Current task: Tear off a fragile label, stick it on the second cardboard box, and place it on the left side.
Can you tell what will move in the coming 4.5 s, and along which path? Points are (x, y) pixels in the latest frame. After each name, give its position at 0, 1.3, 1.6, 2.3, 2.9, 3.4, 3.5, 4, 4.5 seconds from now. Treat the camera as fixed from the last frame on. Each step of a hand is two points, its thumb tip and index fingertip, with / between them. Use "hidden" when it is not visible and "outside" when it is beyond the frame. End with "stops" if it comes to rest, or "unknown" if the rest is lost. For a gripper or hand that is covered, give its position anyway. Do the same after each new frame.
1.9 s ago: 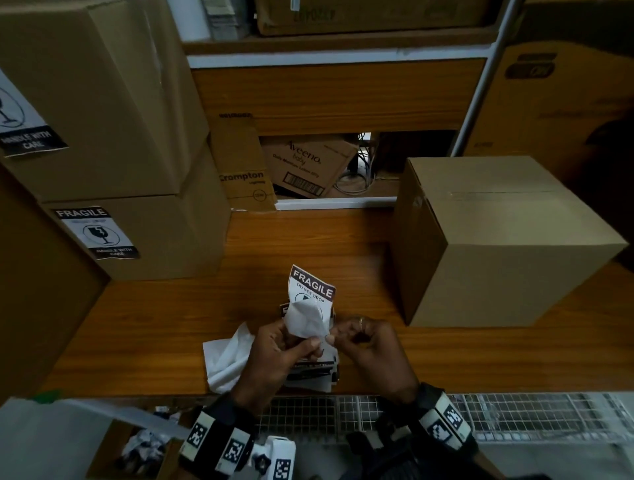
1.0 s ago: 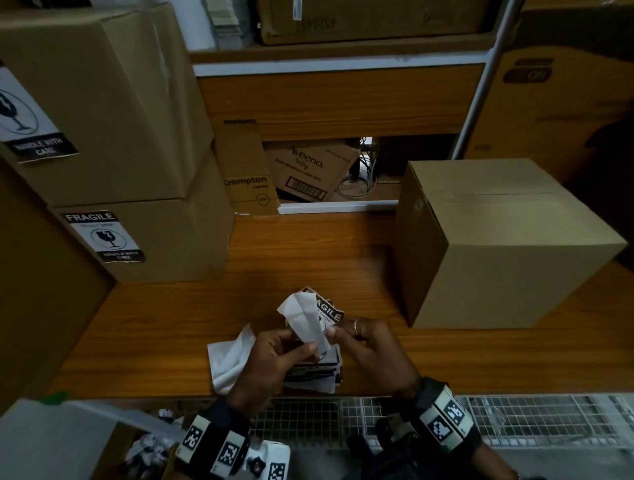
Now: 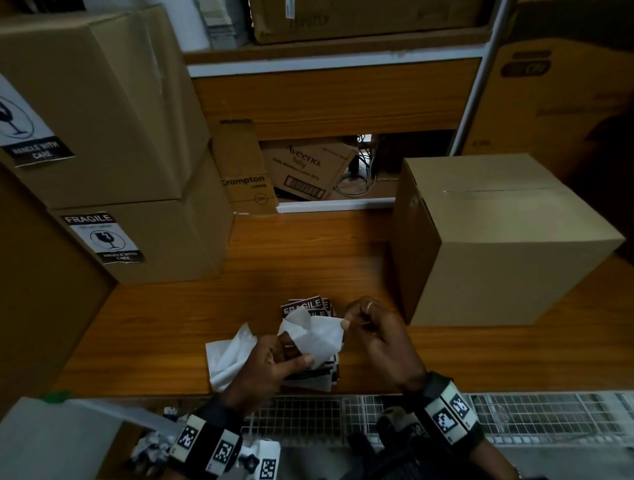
fragile label sticker: (325, 329) (326, 285) (325, 293) (336, 316) (332, 312) (314, 299) (320, 305) (325, 320) (336, 321)
white label backing paper: (302, 334) hidden (324, 329) (322, 348) (308, 336) (299, 316) (303, 320) (297, 326) (307, 339)
left hand: (316, 359)/(315, 337) (311, 323)/(317, 317) (323, 334)/(324, 335) (313, 338)/(309, 353) (329, 343)/(318, 317) (319, 330)/(310, 312) (324, 342)/(316, 319) (312, 349)/(313, 340) (306, 364)/(309, 343)
right hand: (346, 322)/(346, 326) (342, 328)/(341, 303) (341, 322)/(339, 324) (359, 319)/(355, 327) (345, 313)/(337, 322) (330, 344)/(334, 348) (333, 337)/(338, 349) (345, 337)/(346, 342) (364, 322)/(372, 334)

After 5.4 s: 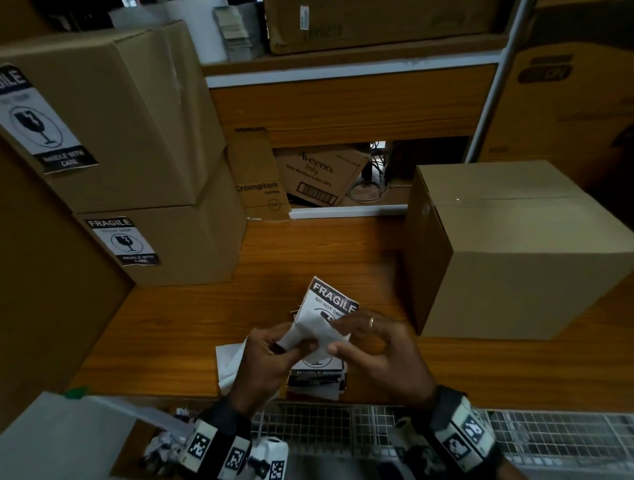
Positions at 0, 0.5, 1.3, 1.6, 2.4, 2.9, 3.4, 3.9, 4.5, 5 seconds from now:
fragile label sticker: (325, 311) (342, 312) (345, 330) (314, 308) (309, 324) (329, 327) (353, 323) (374, 309) (379, 312) (381, 329)
white label backing paper: (302, 334) (318, 351) (313, 345) (311, 350) (299, 357) (306, 342) (317, 353) (342, 361) (362, 351) (355, 380)
left hand: (312, 346)/(314, 329) (313, 345)/(322, 341) (293, 352)/(294, 361) (312, 350)/(314, 348) (313, 351)/(313, 330) (330, 364)/(317, 323) (329, 371)/(330, 348) (350, 375)/(343, 356) (358, 333)/(366, 337) (365, 343)/(354, 352)
right hand: (332, 347)/(331, 328) (325, 338)/(317, 337) (356, 311)/(357, 315) (340, 320)/(343, 316) (354, 411)/(334, 347) (347, 342)/(347, 347) (371, 329)/(370, 338) (400, 308)/(394, 309) (434, 373)/(425, 318) (386, 317)/(383, 320)

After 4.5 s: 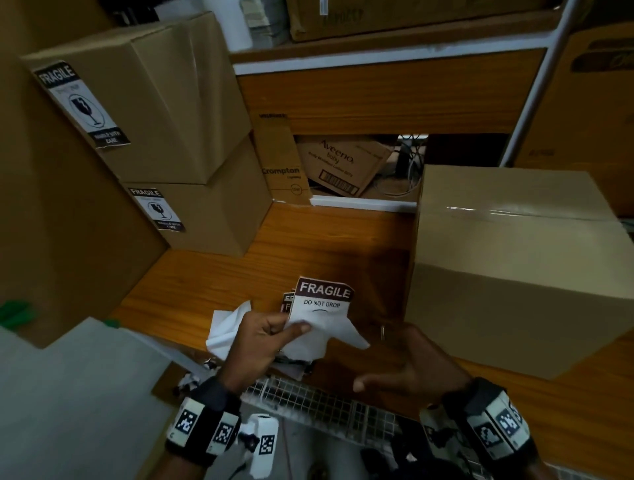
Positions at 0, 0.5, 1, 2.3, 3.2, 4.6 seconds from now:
fragile label sticker: (326, 309) (326, 325) (303, 314) (269, 301) (257, 325) (264, 315)
white label backing paper: (305, 341) (290, 365) (263, 355) (242, 327) (230, 337) (242, 331)
left hand: (307, 324)/(312, 330) (303, 335)/(301, 341) (266, 325)/(272, 321) (251, 307)/(256, 290) (229, 296)/(241, 298) (252, 297)/(254, 299)
right hand: (357, 378)/(363, 324) (332, 315)/(330, 318) (320, 299)/(320, 302) (255, 324)/(258, 317) (253, 316)/(254, 321) (252, 357)/(264, 316)

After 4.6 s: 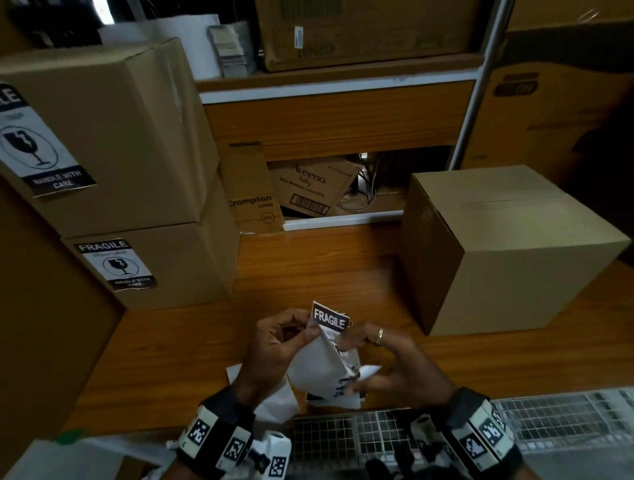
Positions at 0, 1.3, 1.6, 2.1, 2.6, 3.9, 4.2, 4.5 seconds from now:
fragile label sticker: (339, 341) (348, 355) (351, 358) (343, 354) (339, 334) (327, 348) (323, 342) (331, 348)
white label backing paper: (315, 368) (323, 366) (323, 367) (328, 376) (324, 365) (305, 372) (299, 359) (303, 380)
left hand: (313, 328)/(317, 329) (327, 336)/(325, 329) (331, 327)/(330, 332) (334, 332)/(338, 333) (324, 325)/(331, 327) (307, 330)/(313, 335) (302, 333)/(308, 328) (307, 337)/(306, 338)
right hand: (347, 390)/(342, 342) (345, 330)/(345, 337) (345, 331)/(342, 333) (341, 329)/(340, 332) (353, 315)/(346, 323) (325, 348)/(317, 344) (322, 341)/(314, 342) (336, 328)/(330, 343)

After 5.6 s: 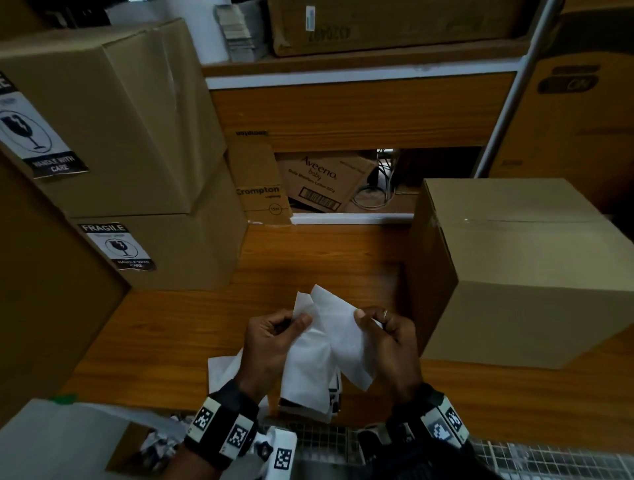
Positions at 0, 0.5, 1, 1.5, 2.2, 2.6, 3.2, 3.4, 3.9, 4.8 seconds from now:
fragile label sticker: (345, 333) (348, 325) (332, 345) (325, 325) (348, 308) (353, 314) (353, 305) (343, 313) (334, 302) (352, 305)
white label backing paper: (307, 361) (313, 347) (297, 346) (293, 337) (309, 309) (298, 310) (281, 292) (278, 312) (271, 310) (276, 318)
left hand: (308, 316)/(310, 323) (306, 316)/(316, 311) (309, 332)/(309, 323) (315, 344)/(310, 326) (333, 345)/(318, 321) (302, 328)/(302, 329) (293, 329)/(286, 309) (311, 329)/(302, 310) (301, 319)/(295, 305) (300, 343)/(288, 310)
right hand: (358, 314)/(355, 331) (353, 304)/(363, 327) (333, 375)/(328, 333) (351, 360)/(336, 343) (350, 332)/(348, 310) (363, 331)/(379, 280) (374, 325)/(383, 292) (365, 335)/(367, 309) (333, 364)/(338, 315) (364, 321)/(386, 348)

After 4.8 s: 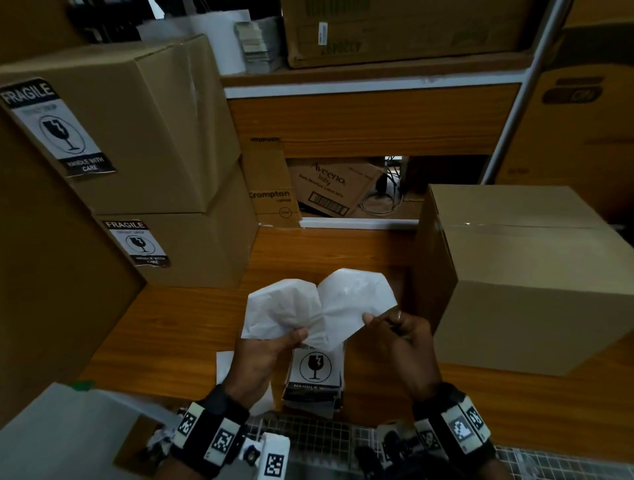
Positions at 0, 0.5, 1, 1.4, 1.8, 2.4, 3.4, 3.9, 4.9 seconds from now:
fragile label sticker: (355, 302) (339, 316) (319, 330) (311, 324) (298, 316) (284, 338) (300, 353) (310, 346) (345, 336)
white label backing paper: (282, 312) (267, 323) (249, 335) (246, 337) (247, 372) (240, 360) (243, 365) (247, 358) (241, 366)
left hand: (304, 336)/(294, 306) (287, 349)/(275, 326) (265, 362)/(259, 342) (255, 364)/(253, 350) (243, 349)/(247, 329) (252, 337)/(253, 334) (255, 338)/(261, 343) (248, 333)/(253, 344) (229, 344)/(236, 340)
right hand: (366, 317)/(386, 343) (355, 326)/(361, 352) (336, 334)/(338, 351) (330, 330)/(327, 345) (317, 334)/(312, 336) (310, 372)/(293, 349) (306, 336)/(304, 342) (326, 328)/(337, 345) (356, 323)/(359, 328)

